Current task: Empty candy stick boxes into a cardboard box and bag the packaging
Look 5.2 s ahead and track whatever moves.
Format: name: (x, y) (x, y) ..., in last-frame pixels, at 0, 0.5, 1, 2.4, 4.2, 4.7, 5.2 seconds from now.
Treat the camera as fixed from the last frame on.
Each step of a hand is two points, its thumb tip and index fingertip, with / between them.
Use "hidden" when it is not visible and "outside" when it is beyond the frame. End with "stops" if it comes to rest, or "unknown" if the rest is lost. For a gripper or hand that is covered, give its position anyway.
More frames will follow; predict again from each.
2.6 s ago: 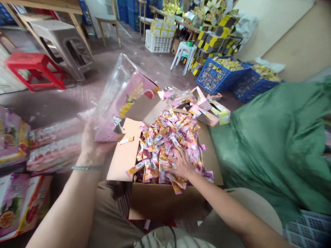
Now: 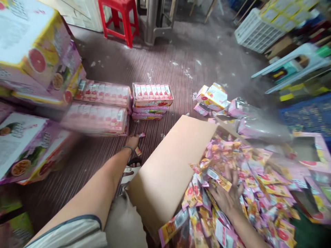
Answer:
red-orange candy stick display box: (96, 118) (96, 118) (96, 118) (96, 118) (96, 118) (106, 120) (118, 133)
pink-orange candy stick packet: (141, 136) (140, 135) (149, 146) hidden hidden hidden hidden
left hand: (137, 139)/(139, 138) (140, 139)/(132, 136) (143, 148)/(140, 148) (223, 181)/(216, 154) (100, 134)/(110, 105) (100, 135)/(106, 105) (123, 129)/(124, 125)
right hand: (210, 181)/(211, 166) (210, 181)/(211, 167) (201, 177)/(207, 163) unknown

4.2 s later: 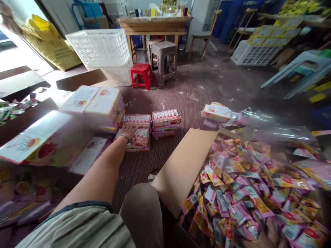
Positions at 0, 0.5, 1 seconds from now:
red-orange candy stick display box: (135, 138) (136, 138) (146, 142)
left hand: (133, 148)/(139, 128) (133, 148)/(136, 129) (149, 140)/(148, 139)

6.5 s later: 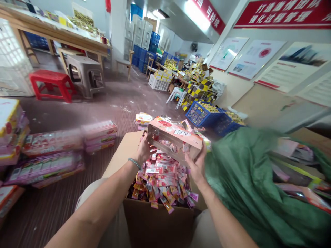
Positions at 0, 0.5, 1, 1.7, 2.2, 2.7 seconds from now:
red-orange candy stick display box: (175, 138) (194, 129) hidden hidden hidden hidden
left hand: (149, 133)/(153, 139) (153, 138)/(153, 140) (159, 168)/(158, 156) (138, 187)/(143, 179) (150, 194)/(159, 172) (149, 188)/(158, 167)
right hand: (185, 153)/(202, 140) (201, 147)/(211, 142) unknown

